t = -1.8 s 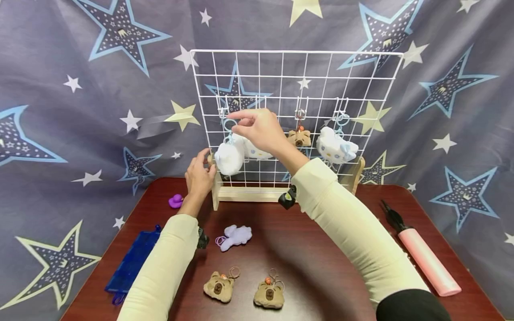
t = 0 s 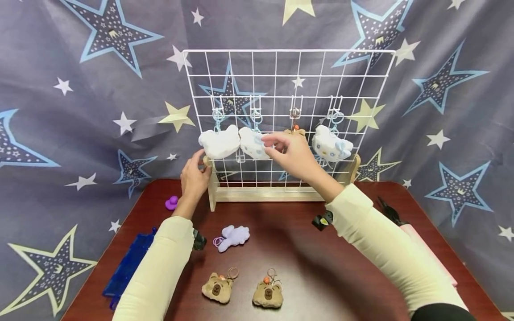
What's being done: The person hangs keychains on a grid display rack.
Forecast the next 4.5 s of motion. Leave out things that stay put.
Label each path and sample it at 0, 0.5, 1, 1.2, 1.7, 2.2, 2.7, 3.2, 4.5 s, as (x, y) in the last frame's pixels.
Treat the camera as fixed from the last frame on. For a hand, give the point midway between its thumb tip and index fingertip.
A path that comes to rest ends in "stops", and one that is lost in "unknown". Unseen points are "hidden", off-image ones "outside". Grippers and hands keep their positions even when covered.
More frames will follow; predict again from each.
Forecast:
purple bunny plush keychain: (234, 236) (234, 236) (234, 236) (234, 236) (237, 236) (236, 236) (236, 237) (236, 236) (240, 201)
left hand: (203, 158) (199, 172) (213, 224) (214, 234) (216, 239) (215, 240) (212, 240) (220, 225) (236, 185)
right hand: (258, 145) (296, 175) (332, 190) (341, 191) (345, 188) stops

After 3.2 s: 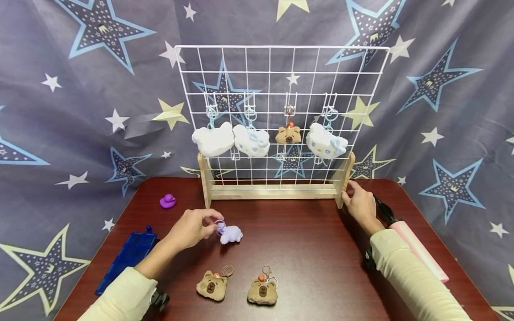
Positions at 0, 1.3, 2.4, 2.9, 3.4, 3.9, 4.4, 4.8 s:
purple bunny plush keychain: (230, 235) (234, 200) (234, 179) (234, 177) stops
left hand: (215, 223) (230, 183) (228, 160) (228, 161) (223, 171) (218, 194) (218, 220) (222, 246)

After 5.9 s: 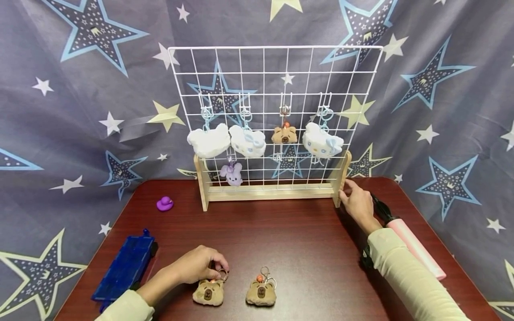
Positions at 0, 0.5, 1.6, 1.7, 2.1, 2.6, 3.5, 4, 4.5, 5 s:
brown capybara plush keychain: (209, 292) (209, 291) (246, 247) (244, 247) (256, 236) (264, 220) (278, 188) (280, 183) (278, 177) (278, 177)
left hand: (219, 274) (218, 263) (239, 229) (241, 225) (250, 215) (261, 197) (275, 168) (275, 161) (265, 169) (262, 192)

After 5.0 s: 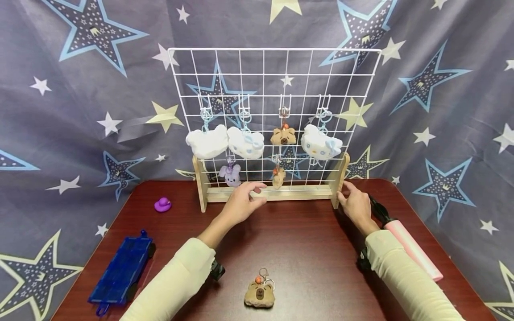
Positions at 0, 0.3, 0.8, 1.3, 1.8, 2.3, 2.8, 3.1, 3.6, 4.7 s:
brown capybara plush keychain: (259, 295) (259, 295) (259, 295) (259, 295) (261, 295) (261, 297) (262, 291) (264, 282) (273, 273) (307, 224)
left hand: (261, 193) (260, 207) (261, 239) (264, 271) (267, 280) (262, 281) (264, 268) (270, 259) (278, 249) (307, 206)

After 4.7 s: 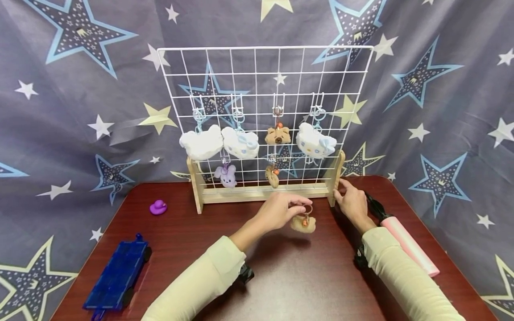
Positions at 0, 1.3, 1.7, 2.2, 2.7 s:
brown capybara plush keychain: (303, 224) (313, 192) (314, 188) (316, 187) (311, 178)
left hand: (303, 206) (311, 170) (311, 166) (310, 165) (304, 163)

